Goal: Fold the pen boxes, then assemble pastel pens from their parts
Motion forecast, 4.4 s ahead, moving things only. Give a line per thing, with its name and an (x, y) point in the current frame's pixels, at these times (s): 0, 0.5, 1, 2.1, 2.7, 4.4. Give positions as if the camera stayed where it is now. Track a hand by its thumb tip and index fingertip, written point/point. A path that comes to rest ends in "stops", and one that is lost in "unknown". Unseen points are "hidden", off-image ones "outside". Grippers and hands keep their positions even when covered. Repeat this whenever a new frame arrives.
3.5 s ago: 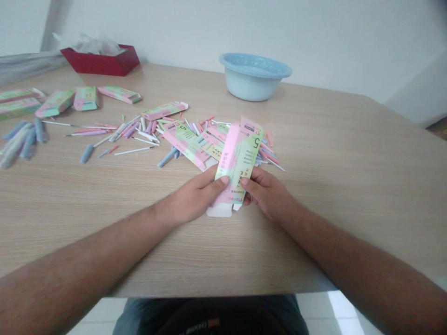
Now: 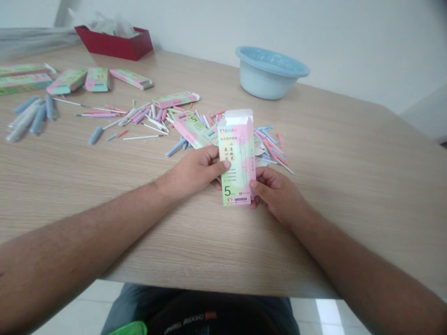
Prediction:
pink and green pen box: (237, 160) (241, 168) (232, 166) (222, 162) (223, 165) (223, 158)
left hand: (240, 169)/(233, 168) (243, 169)/(239, 168) (238, 159)/(234, 154) (227, 137)/(242, 146) (230, 140)/(241, 147) unknown
right hand: (245, 182)/(244, 182) (249, 190)/(241, 181) (257, 173)/(236, 186) (253, 187)/(245, 177) (243, 196)/(243, 176) (247, 197)/(251, 179)

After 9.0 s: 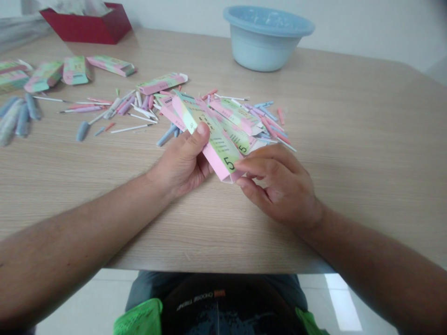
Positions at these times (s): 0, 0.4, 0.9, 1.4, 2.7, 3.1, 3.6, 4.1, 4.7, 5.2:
pink and green pen box: (210, 139) (210, 138) hidden (218, 140) (225, 129) (242, 116) (313, 85) (322, 109) (329, 98) (328, 99)
left hand: (215, 118)/(228, 109) (218, 117)/(231, 110) (226, 129)/(237, 119) (209, 115)/(235, 119) (227, 141)/(235, 146) (241, 168)/(234, 164) (235, 174)/(234, 170) (232, 177)/(231, 178) stops
right hand: (241, 179)/(236, 172) (239, 181)/(233, 178) (237, 184)/(235, 176) (239, 184)/(235, 174) (235, 169)/(240, 145) (239, 166)/(250, 137) (305, 116)/(316, 100) (323, 114)/(331, 113) (325, 110)/(340, 108) (325, 110)/(346, 105)

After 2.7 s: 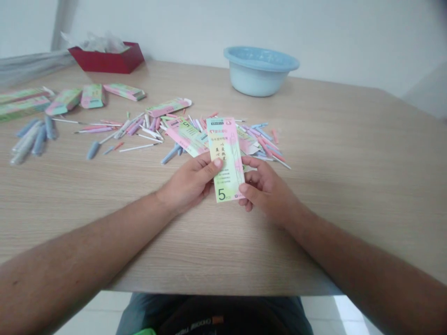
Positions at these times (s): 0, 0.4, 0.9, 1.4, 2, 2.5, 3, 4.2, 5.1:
pink and green pen box: (226, 159) (239, 146) (301, 113) (313, 129) (319, 120) (317, 121) hidden (309, 122) (309, 122)
pink and green pen box: (205, 142) (205, 142) (205, 142) (205, 142) (205, 142) (205, 142) (205, 142) (224, 145) (200, 148)
left hand: (227, 161)/(235, 164) (240, 185)/(234, 181) (234, 191)/(233, 187) (232, 193)/(231, 194) (230, 194)/(228, 196) (231, 193)/(230, 196) (233, 195)/(236, 194) (231, 194)/(234, 194) (208, 140)/(229, 147)
right hand: (235, 187)/(239, 163) (238, 183)/(248, 155) (297, 137)/(306, 123) (315, 133)/(322, 132) (316, 129)/(330, 127) (316, 129)/(335, 125) unknown

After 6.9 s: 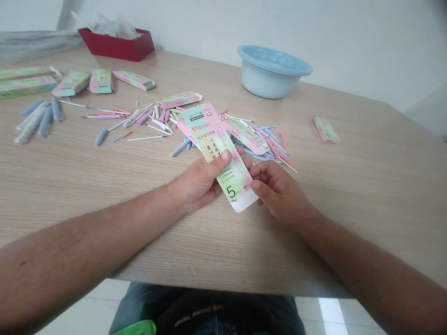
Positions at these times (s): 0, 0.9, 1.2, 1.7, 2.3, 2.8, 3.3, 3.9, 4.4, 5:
pink and green pen box: (219, 154) (233, 172) (236, 169) (240, 170) (241, 168) (229, 172) (225, 170) (217, 165) (223, 166) (218, 162)
left hand: (236, 153)/(242, 154) (242, 162)/(247, 170) (237, 160)/(258, 169) (245, 165)/(253, 168) (247, 167)/(246, 172) (229, 142)/(229, 148) (239, 154)/(245, 153) (212, 124)/(228, 146) (224, 133)/(235, 152) (200, 127)/(230, 142)
right hand: (246, 183)/(251, 180) (251, 179)/(235, 186) (243, 189)/(236, 189) (245, 186)/(238, 188) (243, 186)/(242, 195) (238, 196)/(245, 208) (235, 209)/(239, 211) (241, 195)/(246, 196) (245, 194)/(250, 198) (244, 210)/(241, 202)

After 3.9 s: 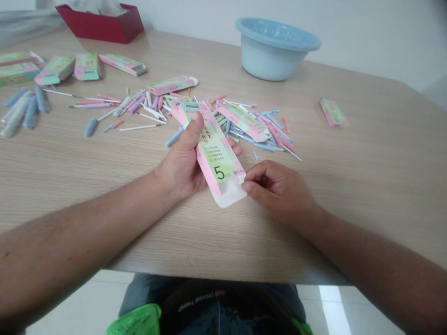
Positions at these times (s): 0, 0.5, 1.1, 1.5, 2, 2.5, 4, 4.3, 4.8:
pink and green pen box: (213, 154) (219, 154) (214, 150) (213, 149) (214, 151) (211, 145) stops
left hand: (206, 107)/(225, 132) (220, 117)/(233, 139) (194, 112)/(227, 129) (196, 113)/(226, 126) (198, 111)/(227, 126) (196, 109)/(224, 119) (201, 112)/(222, 117) (199, 112)/(227, 120) (206, 112)/(228, 120)
right hand: (240, 185)/(245, 186) (245, 184)/(250, 188) (243, 200)/(239, 192) (237, 203)/(228, 189) (237, 201)/(225, 187) (247, 185)/(238, 178) (244, 179)/(236, 181) (241, 183)/(236, 183) (241, 183)/(233, 182)

